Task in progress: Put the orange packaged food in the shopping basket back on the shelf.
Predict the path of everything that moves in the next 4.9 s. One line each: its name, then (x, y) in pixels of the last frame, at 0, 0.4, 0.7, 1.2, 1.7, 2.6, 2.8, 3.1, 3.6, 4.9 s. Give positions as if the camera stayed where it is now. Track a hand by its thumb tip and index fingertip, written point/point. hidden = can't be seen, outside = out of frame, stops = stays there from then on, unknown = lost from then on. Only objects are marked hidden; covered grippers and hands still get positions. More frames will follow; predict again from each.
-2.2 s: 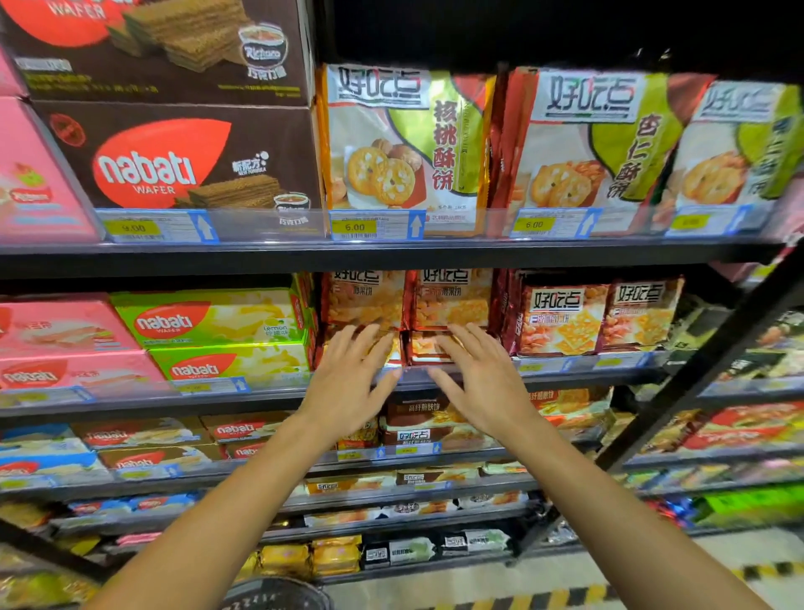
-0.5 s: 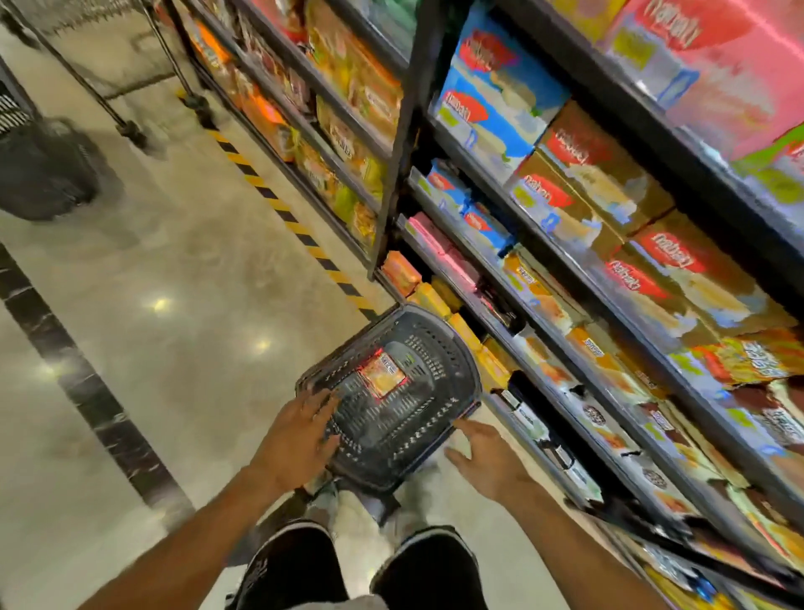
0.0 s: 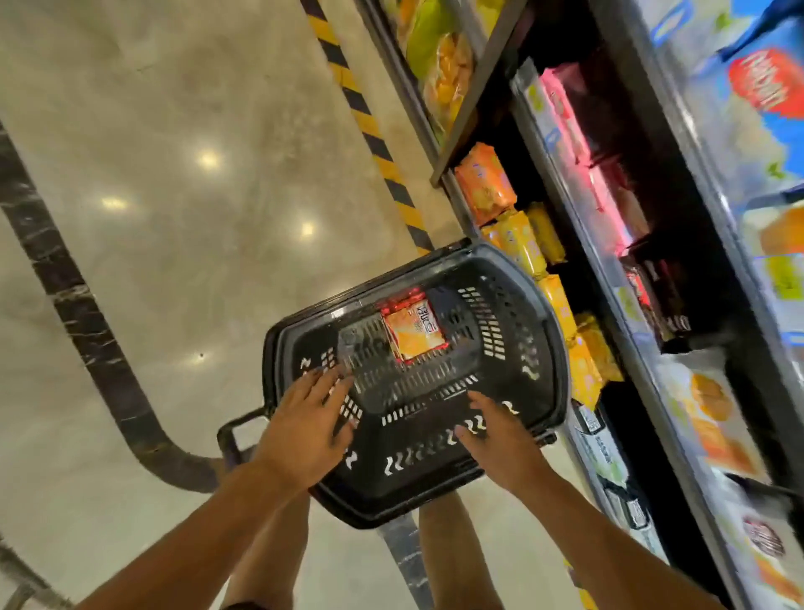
orange and red biscuit packet: (413, 330) (413, 330) (412, 326) (405, 347) (381, 373) (362, 350) (364, 349) (365, 349) (368, 364) hidden
orange and red biscuit packet: hidden hidden hidden (404, 314) (404, 314) (407, 324) (410, 321) (414, 323) (437, 361) hidden
left hand: (355, 423)/(348, 386) (371, 385)/(366, 364) (369, 372)/(368, 344) (369, 377)/(367, 349) (369, 382)/(368, 332) (362, 361)/(351, 341) (366, 360)/(354, 342) (365, 362)/(354, 345) (368, 376)/(353, 350) unknown
right hand: (457, 430)/(469, 397) (433, 377)/(442, 357) (413, 337)/(436, 330) (408, 363)/(421, 354) (391, 378)/(394, 363) (402, 334)/(410, 343) (406, 327)/(409, 340) (408, 330)/(415, 339) (435, 370)/(450, 368) unknown

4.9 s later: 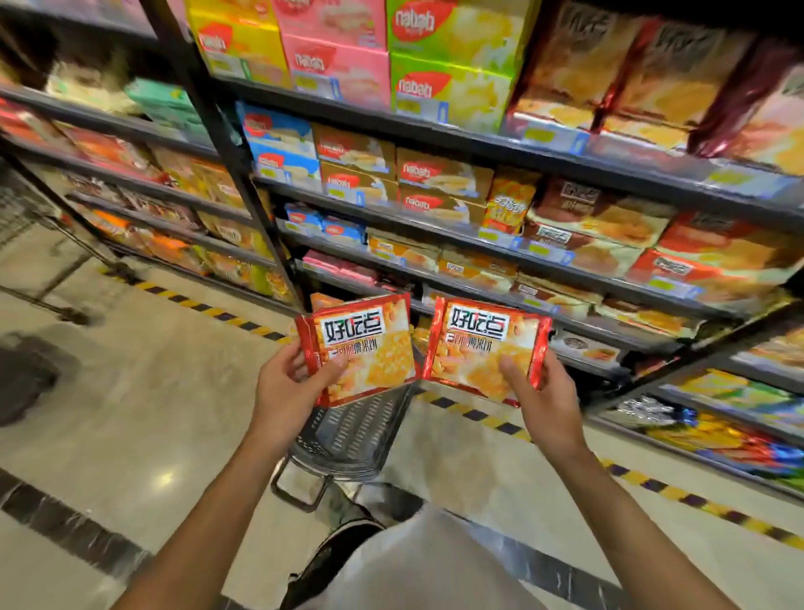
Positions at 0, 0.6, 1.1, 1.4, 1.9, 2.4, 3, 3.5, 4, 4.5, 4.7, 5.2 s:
orange and red biscuit packet: (359, 348) (558, 287) (560, 164) (546, 121) (542, 107) (546, 102) (577, 70) (569, 78) (567, 76) (564, 68) (568, 62) (568, 62)
orange and red biscuit packet: (485, 350) (765, 332) (744, 221) (699, 166) (676, 98) (662, 98) (676, 90) stops
left hand: (347, 361)/(336, 338) (545, 303)/(519, 260) (549, 167)/(530, 132) (535, 118)/(524, 92) (531, 105)/(520, 81) (533, 102)/(527, 74) (558, 70)/(549, 37) (553, 91)/(525, 37) (545, 100)/(527, 54) (564, 121)/(546, 83) (571, 122)/(577, 77) (584, 135)/(584, 96)
right hand: (505, 358)/(510, 348) outside (793, 234)/(800, 218) (732, 173)/(744, 160) (702, 100)/(725, 79) (682, 108)/(751, 58) (638, 146)/(651, 119) (637, 149)/(651, 119) (634, 147)/(645, 121) (637, 148)/(647, 120) (638, 148)/(649, 117) (638, 147)/(653, 110)

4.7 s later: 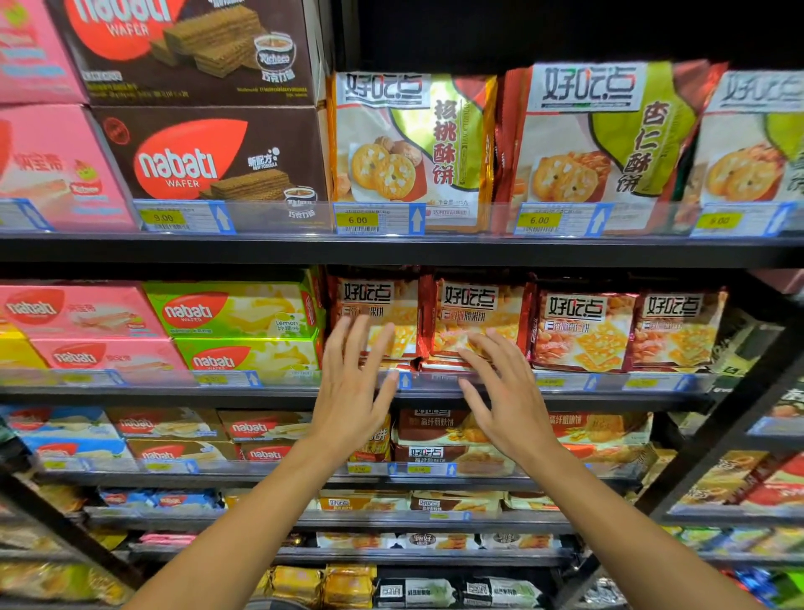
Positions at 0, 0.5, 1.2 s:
left hand: (392, 371)/(384, 328) (410, 378)/(399, 338) (402, 379)/(402, 338)

